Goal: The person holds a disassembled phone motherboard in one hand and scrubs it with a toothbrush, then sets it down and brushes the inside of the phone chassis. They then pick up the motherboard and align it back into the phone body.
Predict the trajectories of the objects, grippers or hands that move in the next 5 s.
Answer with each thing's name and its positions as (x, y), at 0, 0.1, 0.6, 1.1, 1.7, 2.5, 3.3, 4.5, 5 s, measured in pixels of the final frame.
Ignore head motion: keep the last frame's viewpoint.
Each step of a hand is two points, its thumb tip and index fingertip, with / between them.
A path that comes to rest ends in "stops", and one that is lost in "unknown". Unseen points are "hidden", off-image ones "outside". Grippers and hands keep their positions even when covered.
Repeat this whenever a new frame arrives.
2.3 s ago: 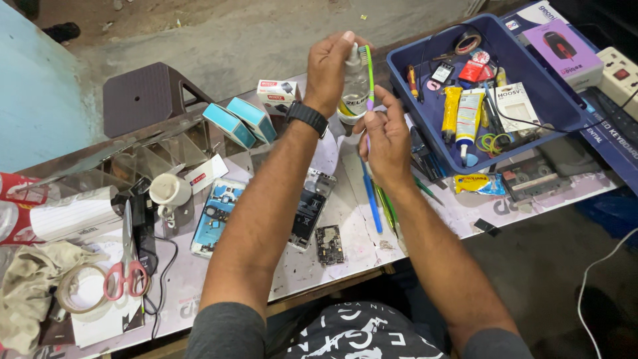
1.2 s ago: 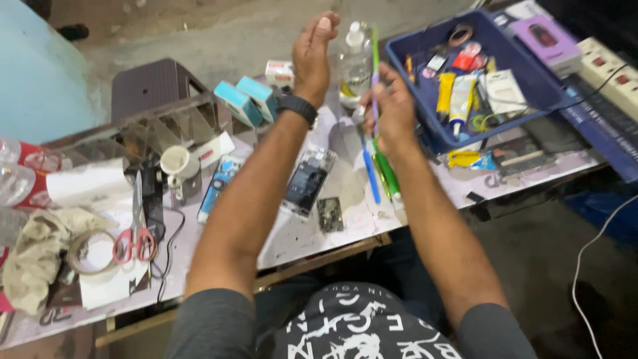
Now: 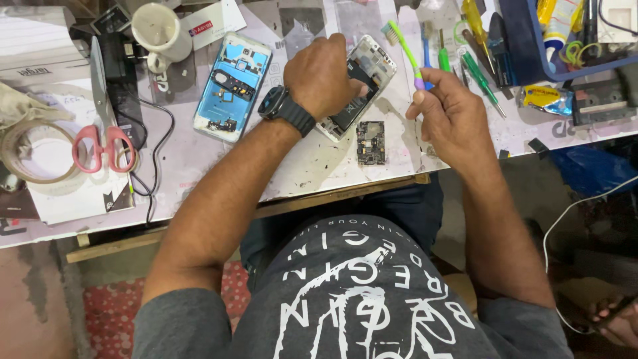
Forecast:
green and purple toothbrush: (418, 80) (413, 87) (411, 104) (421, 102) (428, 102) (429, 99) (437, 63) (411, 125) (406, 116)
white phone chassis with black battery: (359, 88) (356, 88) (351, 93) (366, 94) (367, 91) (365, 90) (364, 95) (367, 91) (376, 76)
left hand: (363, 90)/(339, 55) (358, 88)/(339, 57) (359, 81)/(357, 74) (370, 83)/(366, 74) (374, 79)/(377, 73) (372, 76)/(375, 64) (368, 83)/(375, 54) (366, 78)/(362, 73) (366, 68)/(363, 63)
right hand: (415, 93)/(415, 75) (413, 101)/(415, 77) (411, 116)/(410, 91) (421, 125)/(424, 93) (425, 126)/(429, 94) (427, 126)/(429, 92) (411, 84)/(426, 53) (409, 141)/(419, 109) (407, 132)/(412, 97)

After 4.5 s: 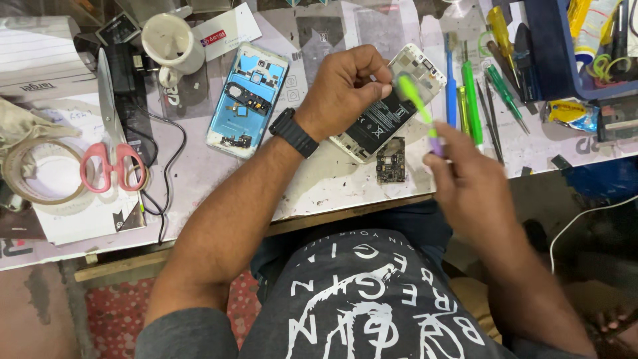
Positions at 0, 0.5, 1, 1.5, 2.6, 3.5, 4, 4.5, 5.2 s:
green and purple toothbrush: (435, 141) (431, 133) (441, 127) (442, 127) (436, 120) (445, 120) (450, 121) (443, 121) (470, 104)
white phone chassis with black battery: (389, 104) (401, 91) (399, 90) (401, 90) (400, 87) (406, 89) (405, 88) (402, 84) (409, 85)
left hand: (388, 90)/(384, 84) (390, 81)/(387, 76) (387, 80)/(386, 75) (386, 78)/(385, 76) (386, 78)/(387, 68) (386, 79)/(388, 75) (386, 80)/(386, 76) (386, 76)/(384, 71) (392, 75)/(385, 80)
right hand: (432, 158)/(444, 125) (431, 149)/(438, 113) (436, 145)/(445, 111) (439, 148)/(444, 111) (435, 136)/(442, 100) (446, 140)/(449, 103) (450, 142)/(449, 107) (453, 141)/(449, 106) (473, 132)/(469, 97)

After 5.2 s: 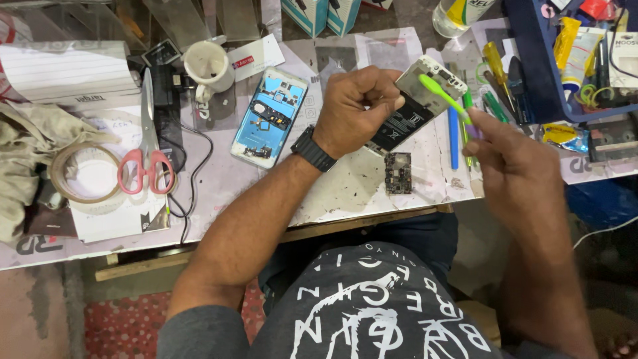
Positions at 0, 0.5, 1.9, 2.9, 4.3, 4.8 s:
green and purple toothbrush: (469, 124) (470, 123) (499, 91) (445, 106) (458, 112) (467, 124)
left hand: (398, 97)/(392, 101) (398, 101)/(397, 84) (392, 101)/(385, 81) (393, 98)/(401, 73) stops
right hand: (472, 149)/(467, 117) (478, 147)/(472, 115) (465, 100)/(480, 68) (447, 132)/(448, 100) (455, 133)/(454, 104) (468, 137)/(465, 107)

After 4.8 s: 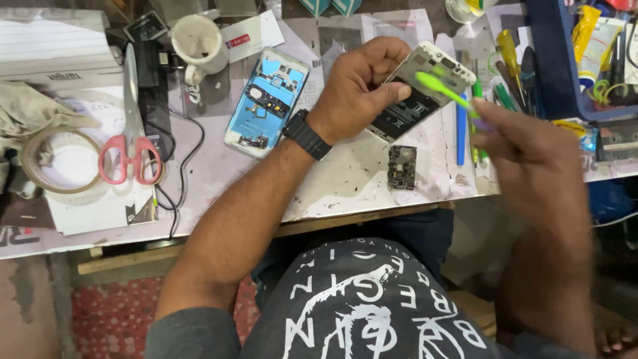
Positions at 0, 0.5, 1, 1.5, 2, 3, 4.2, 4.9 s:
green and purple toothbrush: (476, 117) (474, 129) (465, 132) (468, 127) (467, 128) (487, 137) (477, 137) (480, 136)
left hand: (404, 91)/(412, 60) (422, 113)/(419, 60) (416, 112)/(418, 62) stops
right hand: (476, 131)/(475, 98) (477, 152)/(481, 123) (478, 153)/(476, 121) (488, 149)/(481, 115) (483, 151)/(479, 119) (490, 157)/(488, 127) (492, 157)/(486, 126) (486, 156)/(481, 124)

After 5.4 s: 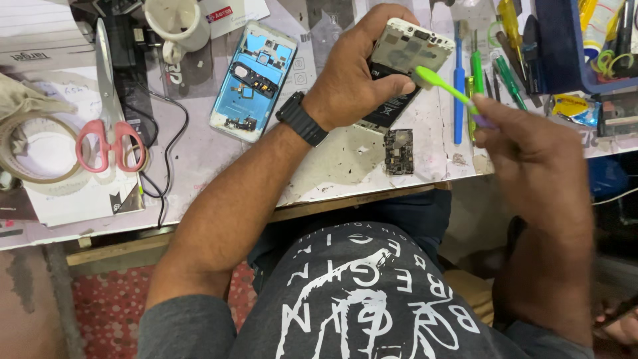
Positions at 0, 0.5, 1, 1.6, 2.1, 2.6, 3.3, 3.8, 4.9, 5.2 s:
green and purple toothbrush: (476, 114) (469, 112) (503, 75) (447, 62) stops
white phone chassis with black battery: (404, 77) (398, 76) (386, 70) (382, 66) (384, 82) (403, 72) (397, 66) (416, 43) (428, 72) (429, 74)
left hand: (409, 85)/(414, 30) (410, 86)/(415, 29) (407, 71)/(395, 9) (388, 56)/(393, 30) (386, 57)/(390, 42) (389, 78)/(408, 34) (381, 59)/(374, 63) (402, 53)/(409, 12) (410, 58)/(418, 22) (414, 64)/(417, 30)
right hand: (480, 132)/(481, 102) (485, 133)/(479, 101) (513, 94)/(526, 56) (430, 133)/(444, 108) (398, 167)/(416, 125) (406, 165)/(421, 125) (410, 169)/(423, 140) (378, 102)/(434, 15) (429, 135)/(429, 47) (428, 135)/(429, 48)

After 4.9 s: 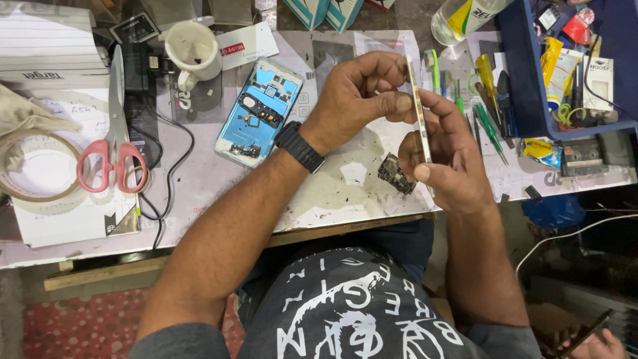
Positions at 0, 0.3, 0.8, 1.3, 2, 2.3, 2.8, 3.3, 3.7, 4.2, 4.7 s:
white phone chassis with black battery: (419, 115) (419, 116) (422, 110) (426, 110) (435, 115) (438, 132) (438, 116) (428, 119) (430, 120) (431, 119) (428, 113)
left hand: (403, 102)/(409, 72) (406, 107)/(408, 78) (411, 117)/(410, 89) (399, 101)/(392, 113) (411, 134)/(422, 112) (410, 139)/(418, 124) (413, 133)/(422, 110) (412, 134)/(412, 120) (412, 134)/(412, 118) (413, 133)/(412, 118) (412, 128)/(408, 114)
right hand: (421, 170)/(419, 93) (420, 170)/(419, 94) (413, 161)/(430, 88) (397, 156)/(438, 96) (421, 135)/(441, 113) (421, 140)/(437, 127) (423, 133)/(439, 113) (436, 124)/(455, 114) (440, 125)/(451, 126) (441, 122)/(451, 125) (455, 124)/(483, 109)

